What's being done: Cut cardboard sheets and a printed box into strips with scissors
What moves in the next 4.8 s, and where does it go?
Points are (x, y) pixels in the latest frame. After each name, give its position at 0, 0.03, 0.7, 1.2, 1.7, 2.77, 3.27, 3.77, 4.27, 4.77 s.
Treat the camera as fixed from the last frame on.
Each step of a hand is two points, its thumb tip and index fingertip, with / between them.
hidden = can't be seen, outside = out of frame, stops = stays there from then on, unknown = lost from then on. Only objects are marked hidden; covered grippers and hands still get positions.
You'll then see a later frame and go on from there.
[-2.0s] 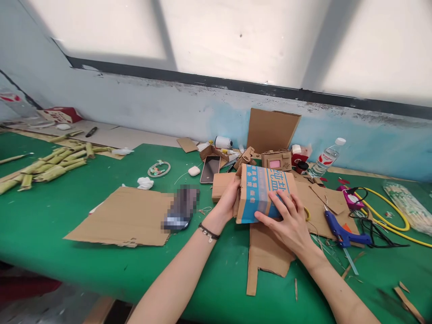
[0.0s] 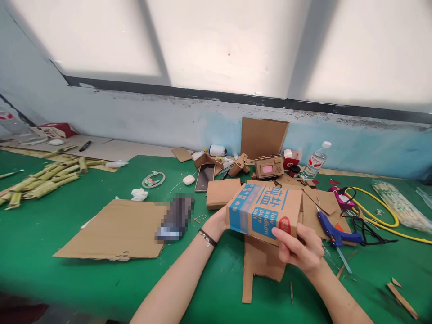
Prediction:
printed cardboard box with blue band: (266, 211) (269, 211) (283, 211) (284, 203) (278, 209) (286, 213) (284, 210) (282, 208) (281, 209) (284, 213)
left hand: (248, 190)/(255, 191) (251, 191)/(258, 193) (274, 220)/(282, 206) (272, 222)/(262, 188) (270, 221)/(254, 183) (277, 235)/(262, 191) (274, 228)/(259, 189) (275, 222)/(258, 189) (272, 218)/(259, 189) (273, 228)/(258, 192)
right hand: (283, 234)/(277, 227) (287, 232)/(281, 224) (287, 238)/(278, 225) (302, 226)/(295, 189) (283, 227)/(268, 211) unknown

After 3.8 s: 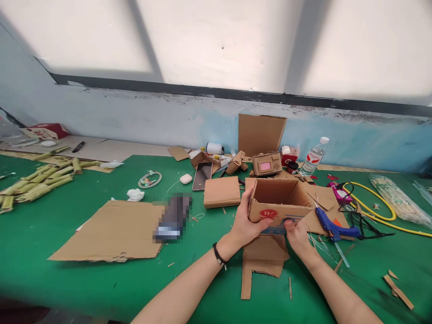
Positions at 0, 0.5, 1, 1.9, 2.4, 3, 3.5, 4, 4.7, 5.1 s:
printed cardboard box with blue band: (279, 205) (279, 206) (281, 210) (274, 204) (255, 193) (279, 201) (275, 201) (259, 188) (223, 173) (238, 174)
left hand: (272, 219)/(256, 186) (270, 215)/(256, 187) (270, 225)/(256, 189) (261, 211)/(249, 186) (247, 197)/(241, 184) (269, 230)/(250, 178) (265, 217)/(246, 183) (252, 200)/(234, 177) (217, 174)/(199, 166) (237, 185)/(212, 166)

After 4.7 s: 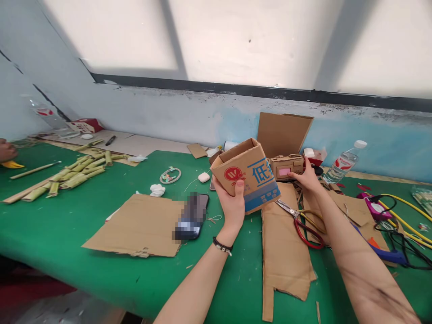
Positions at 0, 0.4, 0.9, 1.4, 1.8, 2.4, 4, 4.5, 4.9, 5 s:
printed cardboard box with blue band: (246, 176) (262, 178) (293, 206) (296, 208) (301, 202) (304, 205) (298, 210) (312, 210) (284, 186) (284, 188)
left hand: (241, 178)/(221, 167) (262, 191)/(234, 168) (289, 212)/(266, 180) (287, 209)/(269, 186) (290, 222)/(270, 188) (296, 222)/(291, 185) (310, 231)/(299, 201) (316, 210)/(297, 210) (266, 187)/(258, 187) (264, 187)/(257, 188)

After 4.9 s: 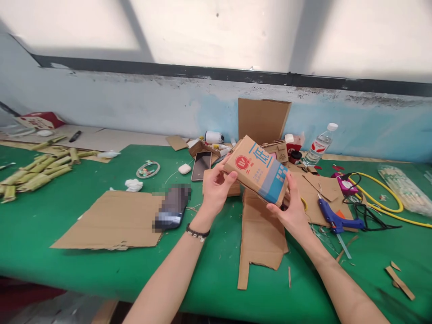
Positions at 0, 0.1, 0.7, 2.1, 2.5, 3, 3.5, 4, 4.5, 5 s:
printed cardboard box with blue band: (257, 170) (258, 172) (263, 176) (262, 183) (262, 182) (248, 168) (236, 162) (235, 160) (236, 161) (231, 158)
red-handled scissors: (302, 204) (302, 204) (302, 204) (302, 204) (302, 204) (302, 204) (280, 200) (285, 196) (287, 190) (287, 185)
left hand: (238, 172)/(234, 174) (237, 172)/(233, 175) (241, 176)/(237, 175) (246, 181)/(244, 180) (245, 180)/(243, 179) (234, 172)/(232, 172) (224, 167)/(222, 167) (224, 167)/(222, 167) (224, 167)/(225, 168) (219, 165)/(220, 164)

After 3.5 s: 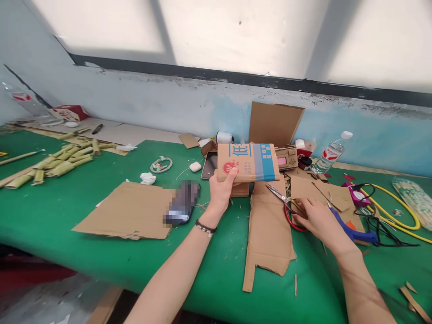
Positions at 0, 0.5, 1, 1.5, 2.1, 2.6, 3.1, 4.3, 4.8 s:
printed cardboard box with blue band: (248, 163) (248, 161) (248, 162) (243, 159) (234, 158) (240, 158) (242, 158) (248, 161) (256, 165)
red-handled scissors: (288, 204) (294, 201) (297, 195) (300, 190) (279, 207) (270, 212) (270, 212) (271, 210) (276, 207)
left hand: (237, 167)/(234, 167) (237, 167)/(234, 166) (237, 167)/(236, 168) (232, 165)/(232, 164) (227, 162)/(225, 163) (229, 162)/(228, 162) (227, 161)/(227, 163) (234, 168)/(234, 166) (240, 168)/(242, 169)
right hand: (296, 213)/(296, 206) (302, 209)/(305, 207) (293, 197)/(295, 199) (294, 194)/(296, 193) (276, 212)/(268, 207) (276, 216)/(258, 218) (275, 216)/(258, 219) (276, 212)/(260, 216) (279, 208)/(264, 214)

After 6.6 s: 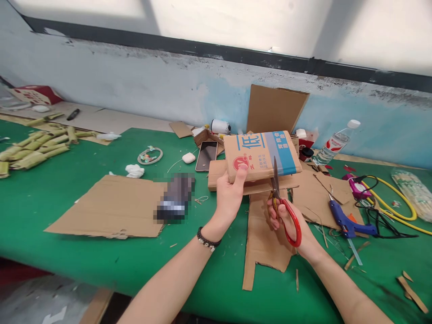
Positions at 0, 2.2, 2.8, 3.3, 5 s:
right hand: (277, 202)/(267, 204) (279, 202)/(269, 210) stops

